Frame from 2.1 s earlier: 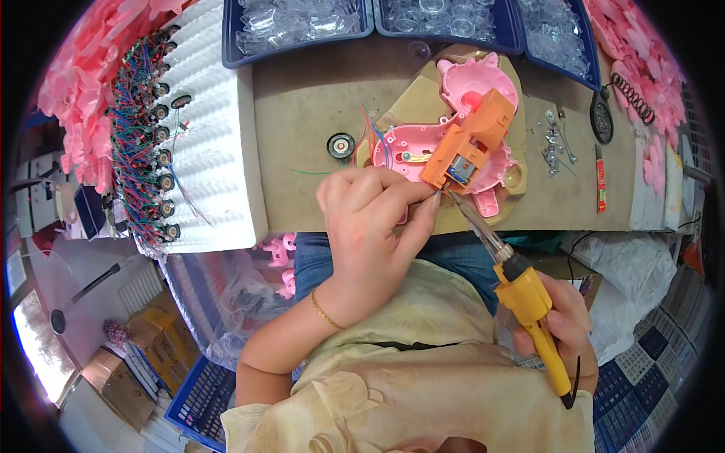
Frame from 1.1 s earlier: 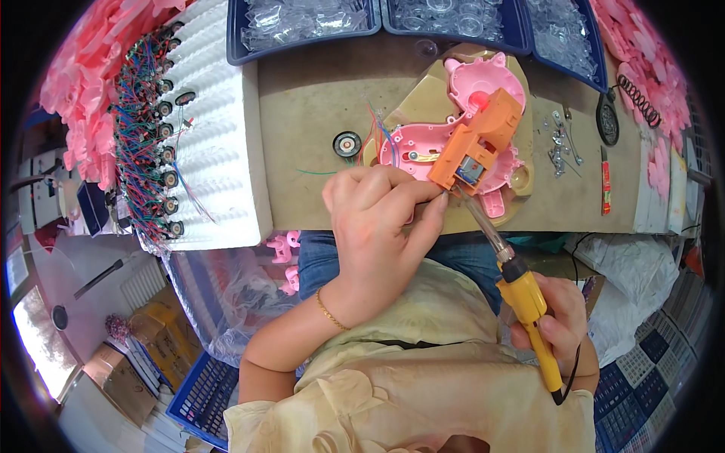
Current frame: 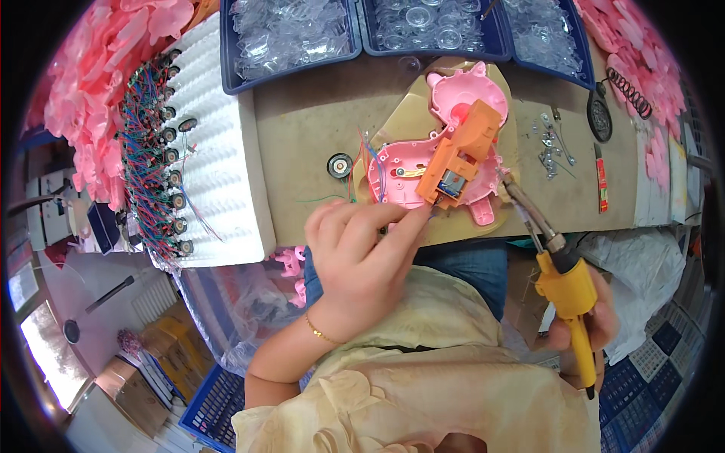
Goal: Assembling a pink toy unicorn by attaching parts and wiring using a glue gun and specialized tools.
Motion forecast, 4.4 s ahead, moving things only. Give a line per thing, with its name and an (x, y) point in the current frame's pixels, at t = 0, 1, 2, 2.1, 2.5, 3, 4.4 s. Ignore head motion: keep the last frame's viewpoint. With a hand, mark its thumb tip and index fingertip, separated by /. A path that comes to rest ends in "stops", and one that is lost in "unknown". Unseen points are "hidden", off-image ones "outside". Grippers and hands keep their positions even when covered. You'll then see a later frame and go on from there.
yellow soldering iron: (564, 281) (534, 286) (589, 255) (593, 258) (582, 204) (574, 204) (549, 288)
coloured wire harness with LED: (377, 176) (374, 162) (385, 202) (388, 202) (375, 180) (380, 186) (371, 153)
left hand: (412, 226)/(416, 214) (424, 207)/(424, 206) (346, 196)/(347, 184) (343, 212)/(336, 194) (446, 255)/(458, 237) (431, 249)/(434, 233) (425, 216)/(433, 203)
right hand: (545, 328)/(591, 279) (524, 326)/(551, 283) (582, 326)/(620, 270) (583, 321)/(625, 269) (534, 266)/(555, 238) (526, 275)/(540, 244) (553, 343)/(579, 279)

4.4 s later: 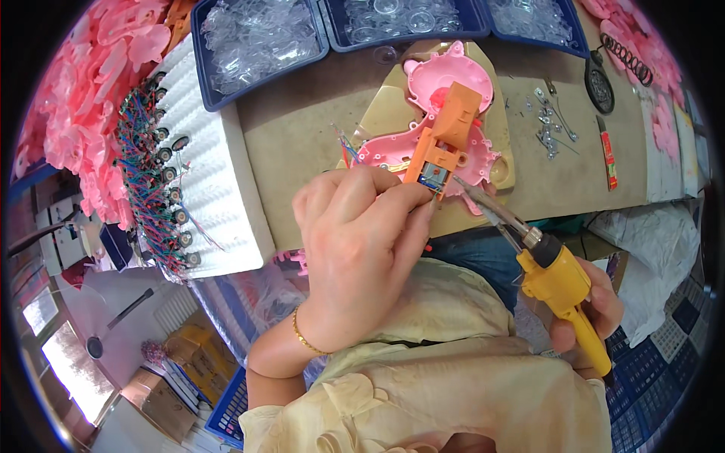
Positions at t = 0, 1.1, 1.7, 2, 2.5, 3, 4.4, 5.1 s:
yellow soldering iron: (555, 279) (622, 238) (638, 213) (628, 195) (598, 239) (579, 256) (546, 267) (684, 135)
orange gearbox module: (444, 138) (444, 138) (445, 124) (410, 166) (409, 149) stops
coloured wire harness with LED: (351, 153) (368, 211) (371, 220) (373, 227) hidden hidden hidden hidden
left hand: (414, 211)/(419, 198) (368, 272)/(361, 263) (440, 158)/(447, 141) (384, 183)/(381, 164) (418, 197)/(411, 185) (427, 185)/(417, 183) (427, 183)/(419, 181) (394, 185)/(386, 181)
right hand: (561, 338)/(587, 267) (616, 298)/(643, 247) (638, 259)/(654, 223) (635, 243)/(647, 200) (592, 321)/(631, 250) (575, 338)/(619, 255) (530, 331)/(565, 289) unknown

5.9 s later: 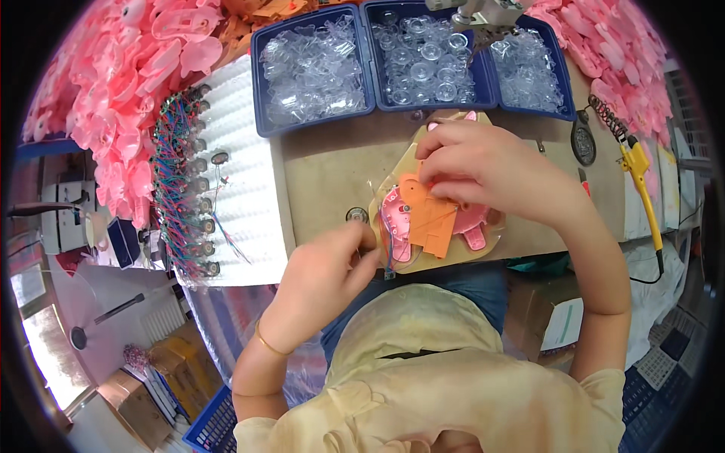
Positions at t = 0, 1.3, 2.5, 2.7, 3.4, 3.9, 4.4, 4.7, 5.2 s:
orange gearbox module: (428, 213) hidden (456, 220) (451, 238) (436, 255) stops
coloured wire harness with LED: (387, 249) (393, 222) (446, 175) (408, 159) (426, 163) (434, 184) (421, 189) (415, 186) (438, 177)
left hand: (373, 258)/(371, 246) (374, 254)/(374, 238) (432, 182)/(424, 169) (414, 168)/(412, 162) (415, 152)/(418, 151) (416, 178)/(408, 150) (423, 180)/(418, 160) (422, 191)/(424, 165) (429, 180)/(427, 167)
right hand: (439, 185)/(435, 177) (421, 227)/(419, 215) (494, 214)/(493, 197) (484, 258)/(493, 246) (453, 166)/(452, 157) (489, 218)/(480, 197) (487, 234)/(483, 222) (464, 220)/(463, 210) (448, 216)/(439, 198)

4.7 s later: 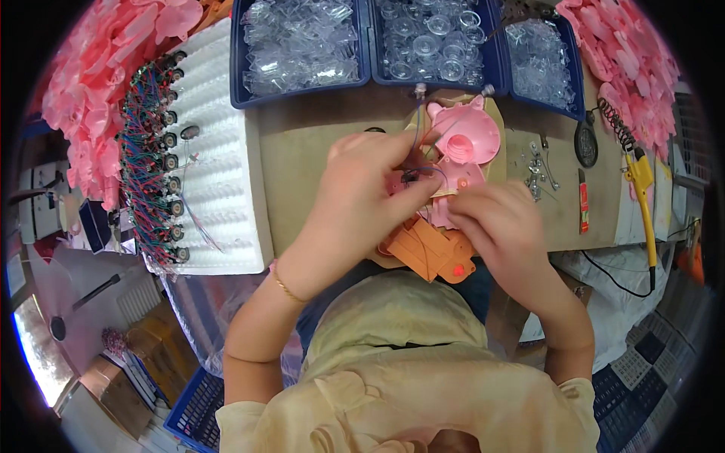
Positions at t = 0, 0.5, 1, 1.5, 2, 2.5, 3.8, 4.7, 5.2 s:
orange gearbox module: (431, 249) (431, 249) (431, 249) (426, 247) (430, 213) (428, 209) (436, 200) stops
small round speaker: (375, 131) (375, 131) (375, 131) (375, 131) (375, 131) (375, 131) (375, 131) (429, 148) (455, 157)
coloured wire harness with LED: (412, 172) (439, 165) (433, 163) (418, 151) (395, 164) (395, 164) (395, 164) (426, 176) (417, 168)
left hand: (420, 179)/(426, 150) (429, 167)/(428, 152) (424, 168)/(421, 153) (408, 159)/(405, 147) (371, 169)/(367, 150) (381, 252)/(391, 222) (378, 197)/(369, 186) (417, 194)/(420, 178) (408, 181)/(404, 171)
right hand: (463, 215)/(463, 204) (444, 208)/(436, 188) (445, 199)/(438, 183) (437, 278)/(459, 228) (456, 239)/(448, 186) (459, 242)/(442, 183) (476, 191)/(472, 166) (476, 173)/(477, 155) (473, 168)/(466, 153)

